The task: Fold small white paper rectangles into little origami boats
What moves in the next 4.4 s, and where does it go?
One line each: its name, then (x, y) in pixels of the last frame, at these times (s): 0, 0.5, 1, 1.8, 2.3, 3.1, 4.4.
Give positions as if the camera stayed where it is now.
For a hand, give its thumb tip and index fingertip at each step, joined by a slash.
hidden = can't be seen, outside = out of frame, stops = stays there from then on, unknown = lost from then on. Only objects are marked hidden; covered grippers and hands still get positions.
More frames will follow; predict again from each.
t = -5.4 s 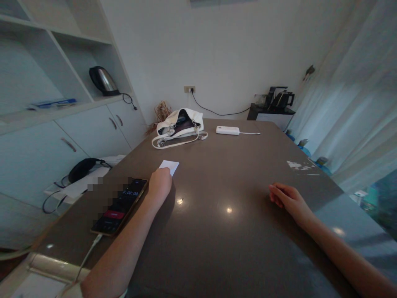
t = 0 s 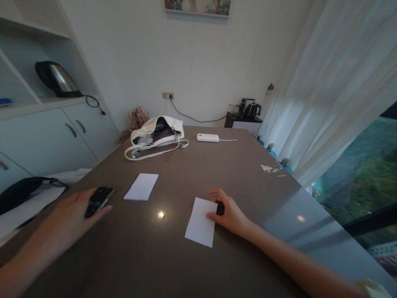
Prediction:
small white paper sheet: (202, 222) (202, 213) (199, 218) (200, 220) (198, 221) (198, 221) (201, 219)
right hand: (210, 214)/(209, 196) (211, 205)/(210, 196) (214, 216)/(207, 223) (214, 224)/(210, 226) (206, 222)/(198, 211) (206, 222)/(200, 213) (211, 222)/(212, 220)

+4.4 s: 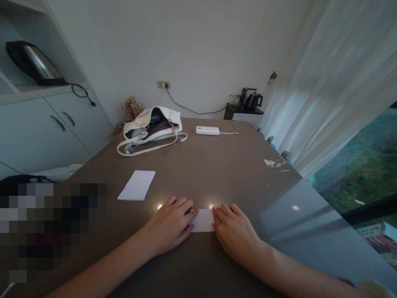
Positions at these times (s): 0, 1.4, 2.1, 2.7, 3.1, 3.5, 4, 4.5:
small white paper sheet: (203, 220) (202, 221) (205, 219) (210, 226) (209, 230) (207, 229) stops
left hand: (193, 223)/(199, 213) (190, 226)/(191, 219) (198, 215)/(194, 216) (204, 227)/(208, 228) (206, 226)/(198, 220) (206, 223)/(202, 218) (205, 219)/(202, 222) (204, 220)/(202, 222)
right hand: (213, 223)/(214, 220) (220, 220)/(216, 218) (208, 214)/(211, 216) (206, 220)/(209, 221) (206, 219)/(207, 229) (202, 224)/(202, 226) stops

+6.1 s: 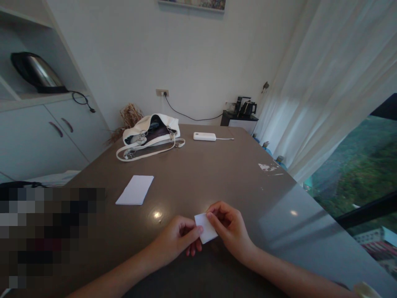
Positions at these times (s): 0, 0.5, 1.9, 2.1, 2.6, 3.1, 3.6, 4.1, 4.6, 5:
small white paper sheet: (206, 228) (202, 225) (204, 228) (216, 212) (201, 227) (202, 221) (203, 227) (204, 228) (203, 226) (201, 230)
left hand: (207, 228)/(201, 246) (200, 223)/(193, 239) (193, 228)/(187, 240) (190, 219)/(189, 229) (196, 219)/(188, 237) (195, 215)/(188, 233) (208, 237)/(201, 240) (206, 231)/(205, 236) (202, 227)/(209, 223) (200, 223)/(201, 230)
right hand: (207, 213)/(208, 218) (206, 217)/(205, 215) (210, 214)/(211, 219) (219, 204)/(221, 210) (208, 221)/(213, 234) (209, 225)/(202, 205) (203, 232)/(199, 215) (204, 229)/(199, 212) (211, 222)/(204, 217) (209, 228)/(197, 225)

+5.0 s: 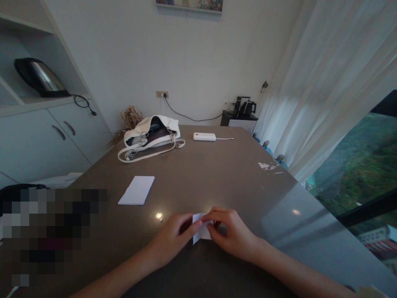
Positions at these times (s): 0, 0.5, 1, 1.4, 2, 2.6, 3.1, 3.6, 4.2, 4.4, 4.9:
left hand: (201, 222)/(202, 229) (192, 220)/(191, 219) (197, 223)/(199, 220) (196, 223)/(198, 224) (196, 228)/(199, 228) (195, 228)/(198, 230) (196, 227)/(199, 231) (192, 223)/(198, 230) (189, 232)/(197, 226) (190, 228)/(195, 226) (195, 225)/(196, 223)
right hand: (210, 226)/(198, 223) (209, 229)/(200, 224) (208, 230)/(199, 221) (208, 230)/(199, 222) (209, 230)/(200, 223) (207, 231)/(201, 225) (208, 231)/(201, 225) (209, 232)/(200, 224) (208, 232)/(198, 223) (208, 232)/(198, 224) (199, 227)/(201, 224)

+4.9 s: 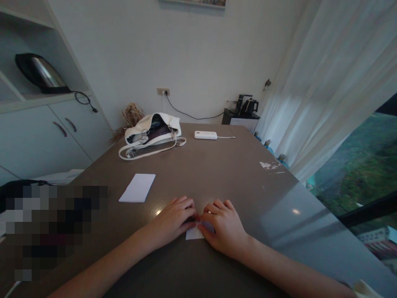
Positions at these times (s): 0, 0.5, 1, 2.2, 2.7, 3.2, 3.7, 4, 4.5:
left hand: (195, 223)/(196, 221) (195, 225)/(194, 227) (188, 234)/(187, 236) (196, 229)/(197, 229) (197, 230)/(197, 231) (197, 230)/(196, 230) (198, 229)/(198, 228) (196, 229)/(196, 229) (198, 228)/(195, 231)
right hand: (200, 225)/(201, 223) (201, 225)/(203, 221) (201, 226)/(202, 220) (207, 216)/(210, 218) (208, 223)/(203, 225) (208, 227)/(202, 230) (211, 219)/(209, 221) (208, 223)/(201, 223) (209, 221)/(209, 216)

